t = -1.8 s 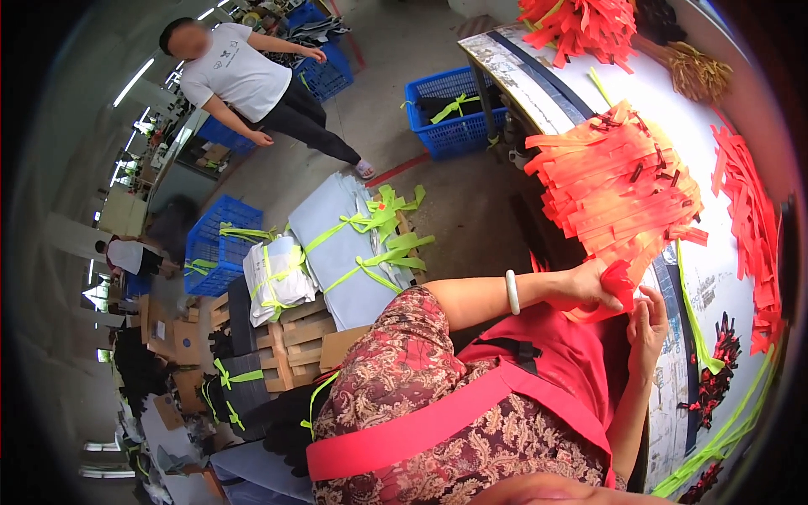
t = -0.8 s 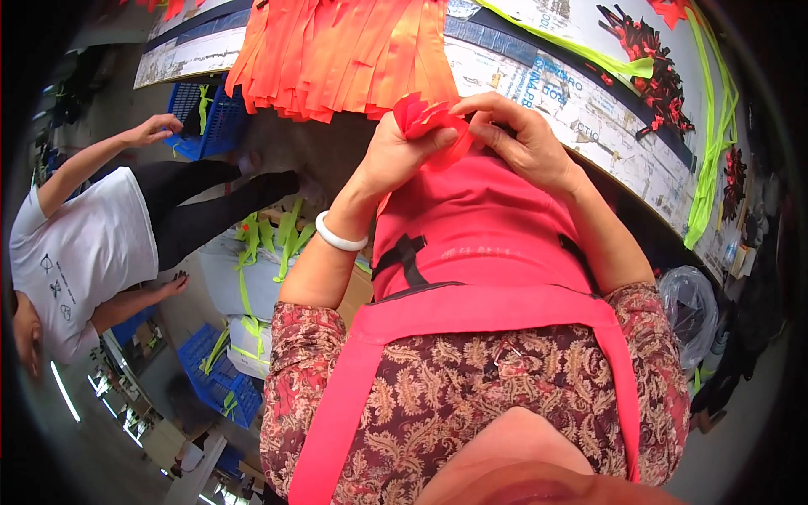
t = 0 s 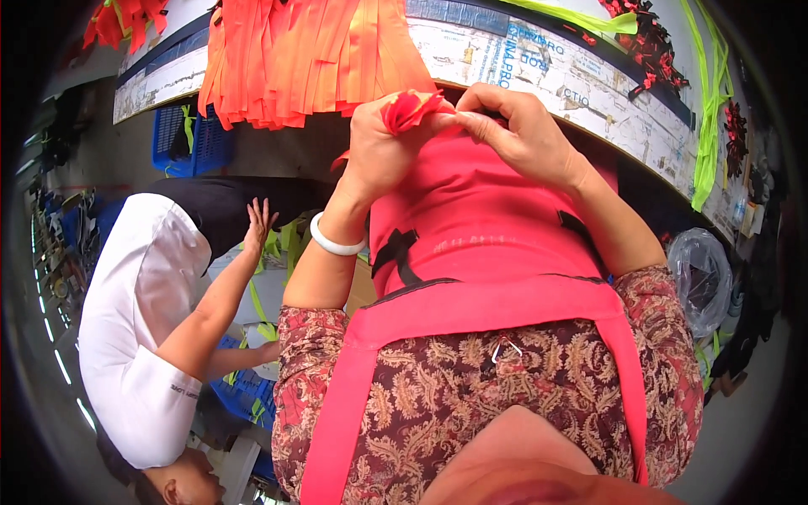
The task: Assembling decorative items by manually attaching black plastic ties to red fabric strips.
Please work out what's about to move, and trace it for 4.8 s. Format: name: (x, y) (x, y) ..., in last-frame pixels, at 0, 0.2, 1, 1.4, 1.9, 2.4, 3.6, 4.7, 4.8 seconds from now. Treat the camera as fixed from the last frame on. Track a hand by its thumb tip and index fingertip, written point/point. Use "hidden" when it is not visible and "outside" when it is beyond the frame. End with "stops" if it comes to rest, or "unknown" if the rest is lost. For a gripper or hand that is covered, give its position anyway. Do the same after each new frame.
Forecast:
bundle of red fabric strips: (407, 114) (412, 112) (463, 134) (457, 135) (442, 130) (424, 115) (432, 116) (440, 121) (442, 122)
red fabric strip: (447, 111) hidden hidden hidden hidden (467, 141) (465, 130) (471, 124) (472, 124)
black plastic tie: hidden hidden (496, 155) (494, 153) (487, 141) (480, 128) (496, 144) (466, 145) (466, 145)
left hand: (450, 121)/(444, 107) (451, 129)/(448, 124) (481, 147)/(486, 143) (474, 145)/(476, 142) (455, 138)/(454, 138) (456, 133)/(463, 126) (468, 141)/(464, 134) (460, 132)/(471, 124) (461, 132)/(472, 125)
right hand: (467, 120)/(463, 119) (467, 129)/(466, 127) (470, 100)/(453, 131) (482, 102)/(451, 130) (480, 129)/(466, 148) (496, 116)/(480, 105) (470, 128)/(458, 125) unknown

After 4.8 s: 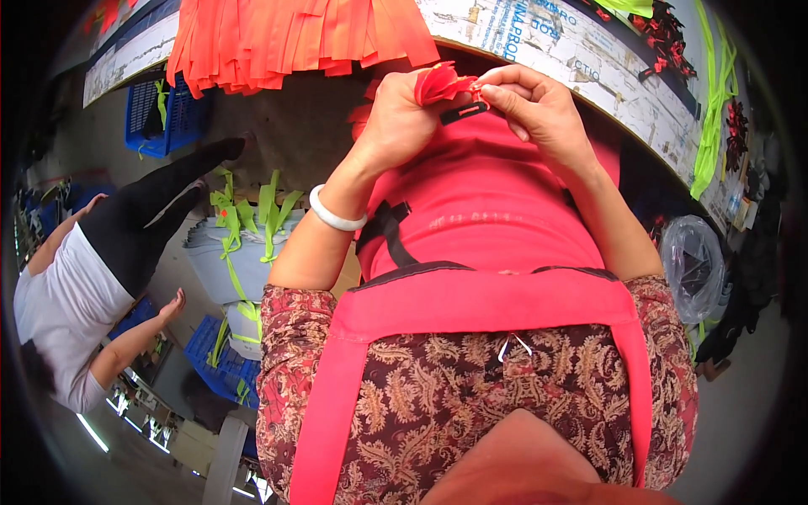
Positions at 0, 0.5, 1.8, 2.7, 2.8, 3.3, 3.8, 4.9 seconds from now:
bundle of red fabric strips: (438, 85) (430, 77) (402, 65) (411, 104) (411, 103) (416, 107) (417, 98) (376, 81)
red fabric strip: (473, 88) (468, 88) (463, 108) (449, 98) (449, 98) (453, 102) (453, 98) (444, 123)
black plastic tie: (465, 111) (456, 112) (443, 114) (455, 123) (454, 122) (454, 129) (453, 127) (434, 108)
left hand: (460, 96)/(473, 90) (460, 93)/(465, 83) (454, 94)/(455, 82) (456, 106)/(463, 93) (457, 106)/(464, 91) (451, 109)/(467, 97) (449, 101)/(458, 95) (430, 79)/(434, 69)
right hand: (488, 90)/(480, 87) (479, 86)/(477, 87) (475, 89)/(470, 91) (463, 111)/(467, 92) (463, 110)/(468, 91) (464, 112)/(466, 97) (459, 107)/(463, 92) (461, 118)/(459, 117)

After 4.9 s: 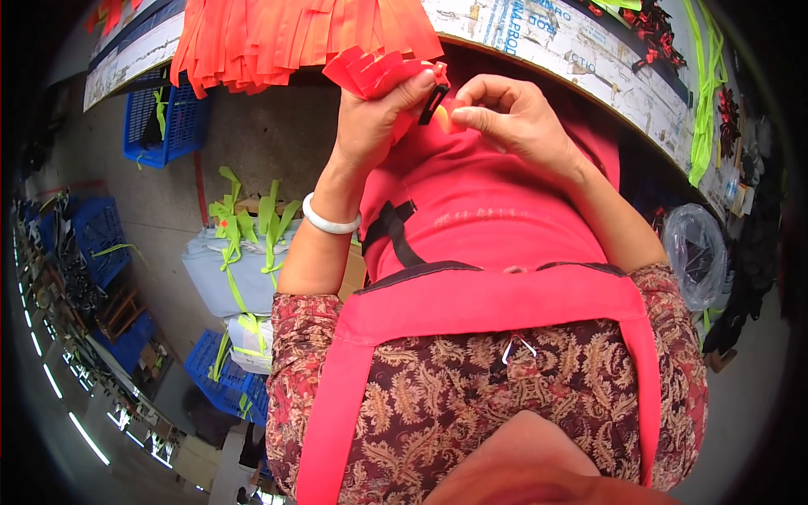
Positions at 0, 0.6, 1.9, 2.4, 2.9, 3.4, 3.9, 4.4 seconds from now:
bundle of red fabric strips: (376, 78) (383, 83) (408, 107) (412, 111) (409, 111) (413, 110) (422, 106) (395, 97)
red fabric strip: (443, 117) (454, 113) (445, 100) (441, 102) (437, 111) (434, 110) (432, 121) (431, 131)
black plastic tie: (433, 104) (433, 117) (445, 131) (441, 127) (455, 129) (450, 126) (454, 128) (439, 132)
left hand: (428, 75)/(431, 66) (434, 89)/(438, 77) (450, 112)/(455, 95) (446, 112)/(456, 94) (439, 114)/(454, 100) (439, 109)/(451, 97) (443, 106)/(454, 97) (443, 101)/(440, 95)
right hand: (460, 111)/(457, 112) (463, 99)/(461, 97) (457, 110)/(461, 95) (457, 109)/(461, 96) (453, 115)/(456, 98) (450, 111)/(454, 98) (452, 108)/(453, 95) (449, 113)/(450, 101)

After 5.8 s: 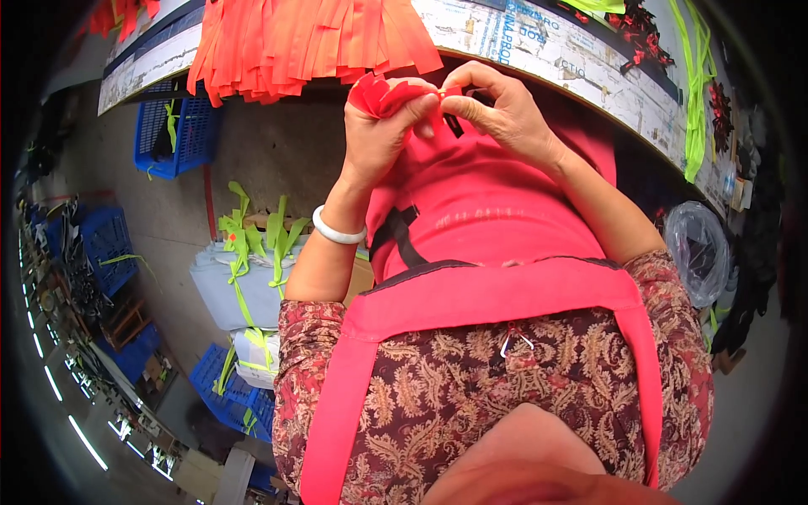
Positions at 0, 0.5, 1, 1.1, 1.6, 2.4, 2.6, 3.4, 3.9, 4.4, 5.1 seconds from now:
bundle of red fabric strips: (383, 97) (402, 93) (343, 69) (345, 62) (409, 52) (430, 74) (444, 73) (423, 63) (406, 58) (423, 97) (437, 83)
red fabric strip: (441, 95) (435, 124) outside outside hidden hidden hidden hidden hidden hidden hidden
red fabric strip: hidden hidden hidden hidden hidden (453, 84) (461, 88) (458, 69) (444, 110) (446, 127) (454, 131)
left hand: (434, 100)/(436, 95) (436, 87)/(432, 81) (387, 56)/(391, 51) (392, 51)/(397, 47) (449, 65)/(452, 66) (469, 109)/(467, 108) (475, 114)/(475, 109) (449, 76)/(461, 85) (443, 80)/(438, 72) (457, 111)/(455, 103) (468, 101)/(471, 99)
right hand: (447, 100)/(446, 96) (437, 131)/(422, 122) outside (409, 85)/(392, 73) (449, 134)/(457, 130) (463, 69)/(462, 60) (464, 93)/(460, 85) (484, 64)/(483, 56) (475, 81)/(473, 91) (465, 107)/(475, 122) (509, 79)/(507, 74)

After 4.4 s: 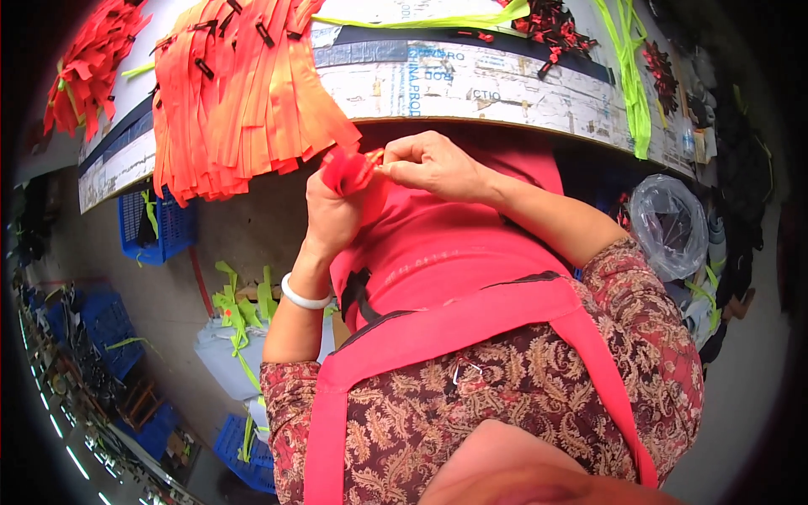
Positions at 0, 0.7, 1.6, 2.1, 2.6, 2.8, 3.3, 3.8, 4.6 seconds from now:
bundle of red fabric strips: (347, 174) (360, 154) (353, 152) (345, 146) (364, 154) (372, 157) (339, 156) (324, 157) (320, 159)
red fabric strip: (374, 196) (385, 194) (386, 185) (382, 180) (384, 186) (386, 191) (376, 187) (380, 152) (375, 169)
black plastic tie: hidden hidden (387, 144) (395, 149) (393, 152) (393, 158) (393, 174) (383, 185) (383, 191)
left hand: (381, 177)/(377, 172) (390, 164)/(394, 160) (384, 158)/(388, 152) (382, 149)/(386, 143) (390, 159)/(391, 151) (393, 163)/(394, 154) (376, 162)/(375, 153) (367, 166)/(367, 157) (365, 170)/(369, 163)
right hand: (386, 173)/(400, 183) (421, 134)/(419, 127) (399, 147)/(394, 138) (407, 145)/(401, 138) (405, 149)/(395, 142) (403, 151)/(394, 146) (396, 148)/(390, 150) (388, 141)/(380, 146) (385, 164)/(385, 168)

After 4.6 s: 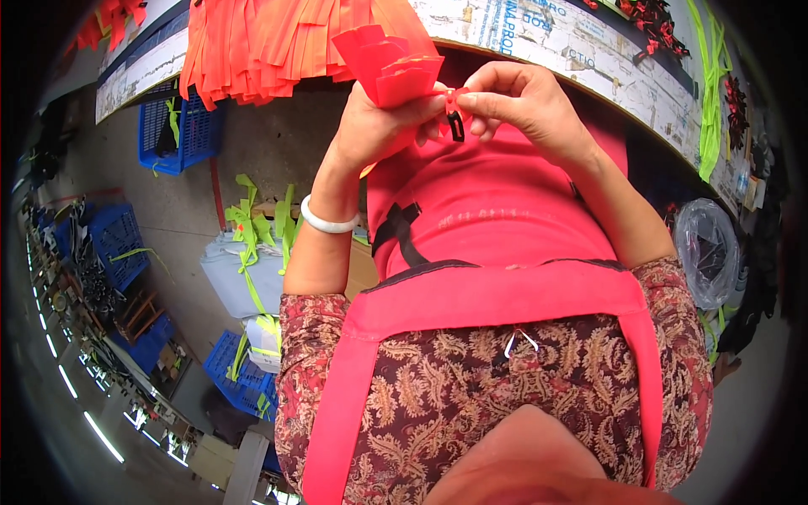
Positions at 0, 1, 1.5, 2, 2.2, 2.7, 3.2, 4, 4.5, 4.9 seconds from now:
bundle of red fabric strips: (389, 73) (415, 94) (423, 91) (421, 88) (424, 81) (391, 72) (287, 98) (405, 68) (351, 70) (413, 72)
red fabric strip: (452, 98) (456, 90) (459, 90) (457, 88) (458, 81) (418, 128) (364, 18) hidden hidden hidden
red fabric strip: hidden hidden hidden hidden hidden hidden hidden hidden (448, 74) (450, 122)
left hand: (441, 97)/(445, 90) (448, 102)/(454, 84) (443, 98)/(449, 86) (442, 96)/(452, 83) (443, 103)/(454, 88) (436, 94)/(440, 87) (335, 81)/(336, 74) (445, 88)/(440, 83) (377, 55)/(396, 55) (456, 87)/(454, 79)
right hand: (468, 96)/(463, 101) (457, 102)/(460, 90) (455, 101)/(459, 90) (454, 97)/(458, 92) (456, 98)/(459, 93) (450, 102)/(451, 98) outside (434, 69)/(420, 55) (483, 48)/(477, 51) (474, 82)/(475, 78)

